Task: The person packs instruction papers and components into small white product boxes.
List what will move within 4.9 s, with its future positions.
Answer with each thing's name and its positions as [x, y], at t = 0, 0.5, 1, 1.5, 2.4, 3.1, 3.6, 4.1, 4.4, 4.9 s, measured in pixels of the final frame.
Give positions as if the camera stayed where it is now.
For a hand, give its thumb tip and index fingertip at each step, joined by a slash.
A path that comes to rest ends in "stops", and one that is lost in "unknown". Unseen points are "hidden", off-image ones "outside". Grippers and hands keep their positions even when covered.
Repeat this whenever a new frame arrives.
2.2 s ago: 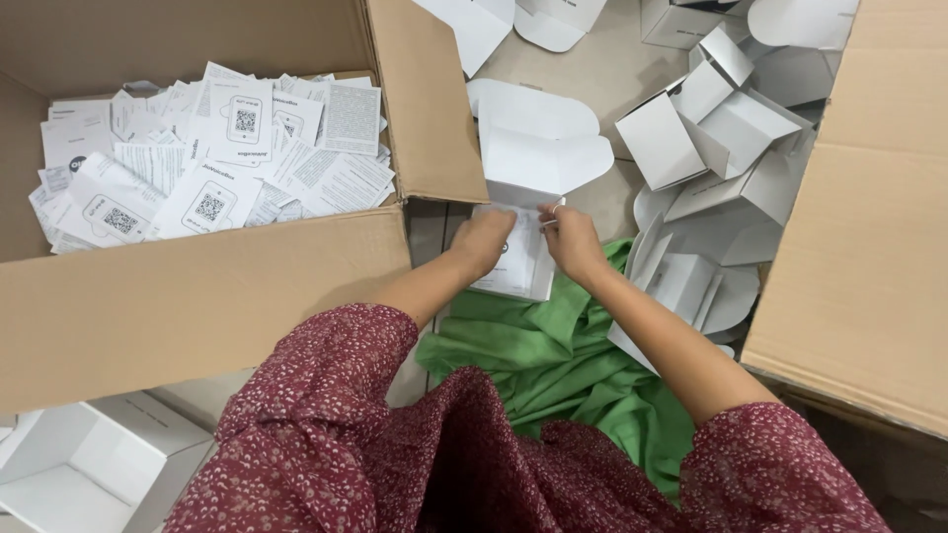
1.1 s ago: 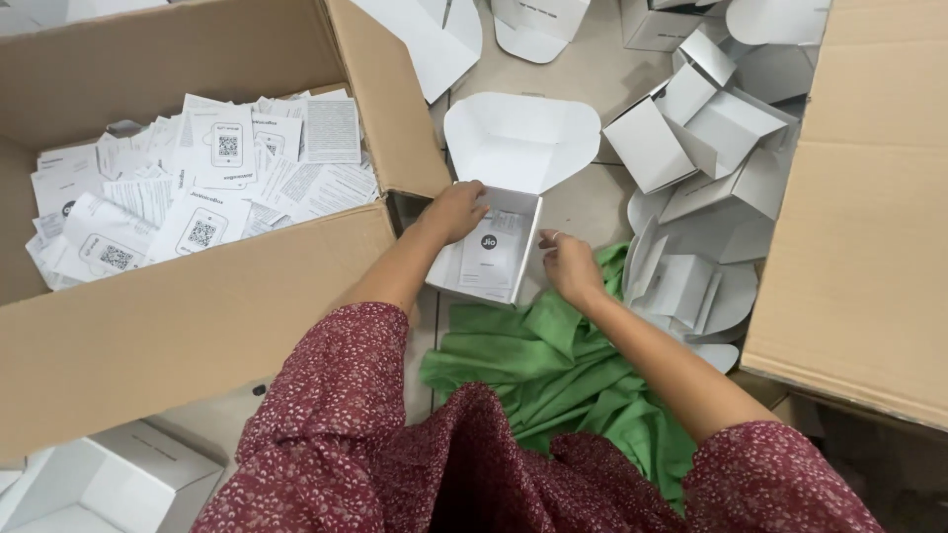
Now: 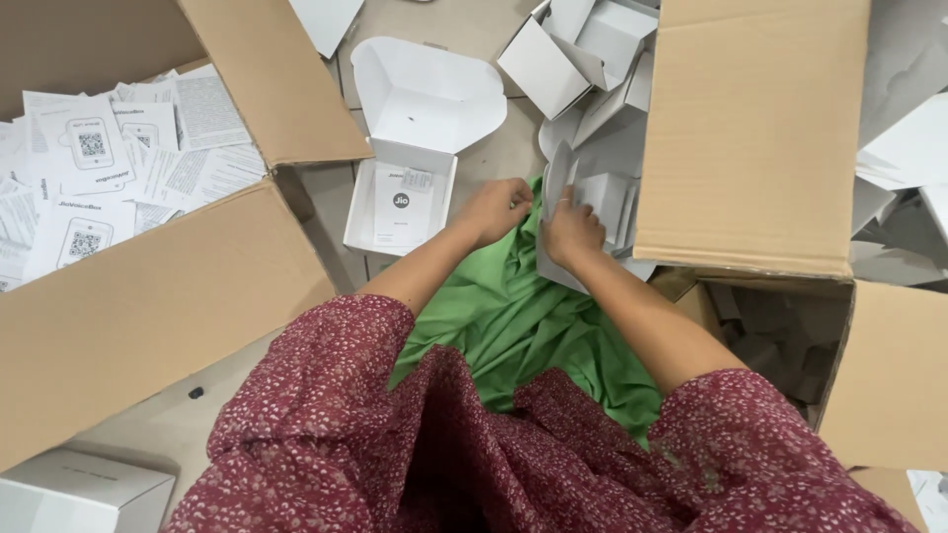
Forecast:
small white cardboard insert with slot: [604, 204] [528, 98] [407, 135] [360, 109] outside outside outside outside outside [362, 129]
left hand: [527, 207]/[526, 199] [475, 134]/[474, 125] [403, 131]/[359, 91] [388, 117]/[337, 92] outside outside outside outside outside [359, 119]/[321, 76]
right hand: [549, 221]/[571, 191] [545, 156]/[541, 136] [504, 134]/[494, 123] [435, 134]/[465, 83] outside outside outside outside outside [454, 121]/[466, 56]

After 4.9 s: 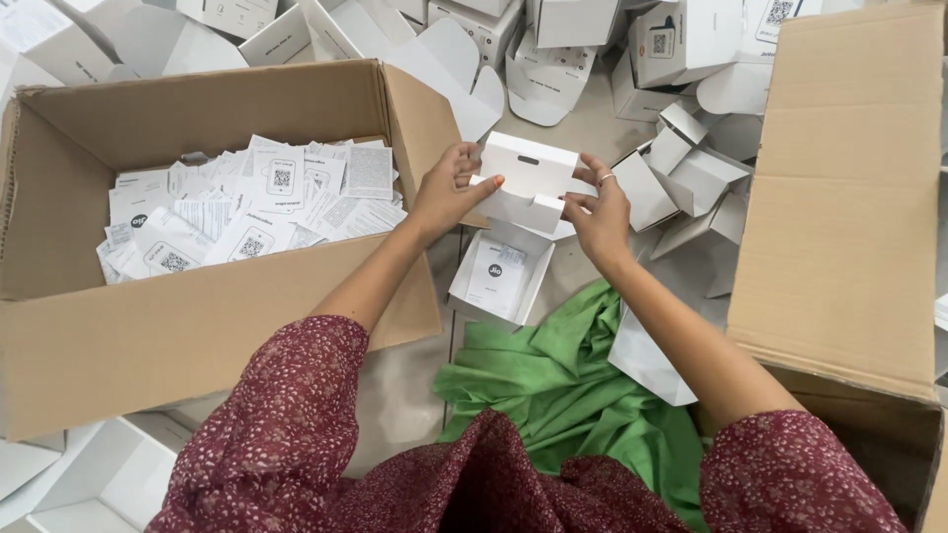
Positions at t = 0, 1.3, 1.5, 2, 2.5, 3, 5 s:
small white cardboard insert with slot: [524, 181] [511, 250] [511, 253] [504, 250] [500, 261] [504, 264] hidden
left hand: [500, 178]/[475, 144] [495, 271]/[485, 220] [490, 281]/[489, 225] [485, 273]/[484, 260] [484, 280]/[483, 263] [487, 281]/[485, 276] [865, 71]/[854, 39]
right hand: [567, 196]/[588, 151] [538, 274]/[545, 258] [540, 279]/[551, 271] [511, 287]/[523, 254] [514, 293]/[515, 289] [522, 292]/[519, 274] unknown

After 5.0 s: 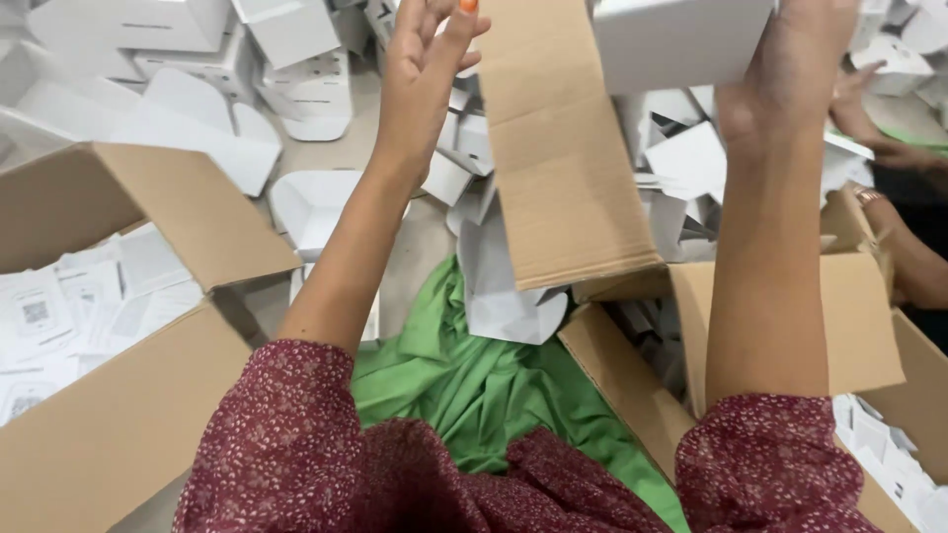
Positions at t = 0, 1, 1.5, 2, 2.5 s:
large white cardboard insert with round hole: hidden [303, 29] [185, 45] [247, 72] [243, 31]
left hand: [469, 14]/outside outside/[126, 59] [75, 0]/[97, 57] [109, 5]/[155, 28] [170, 17]/[164, 16]

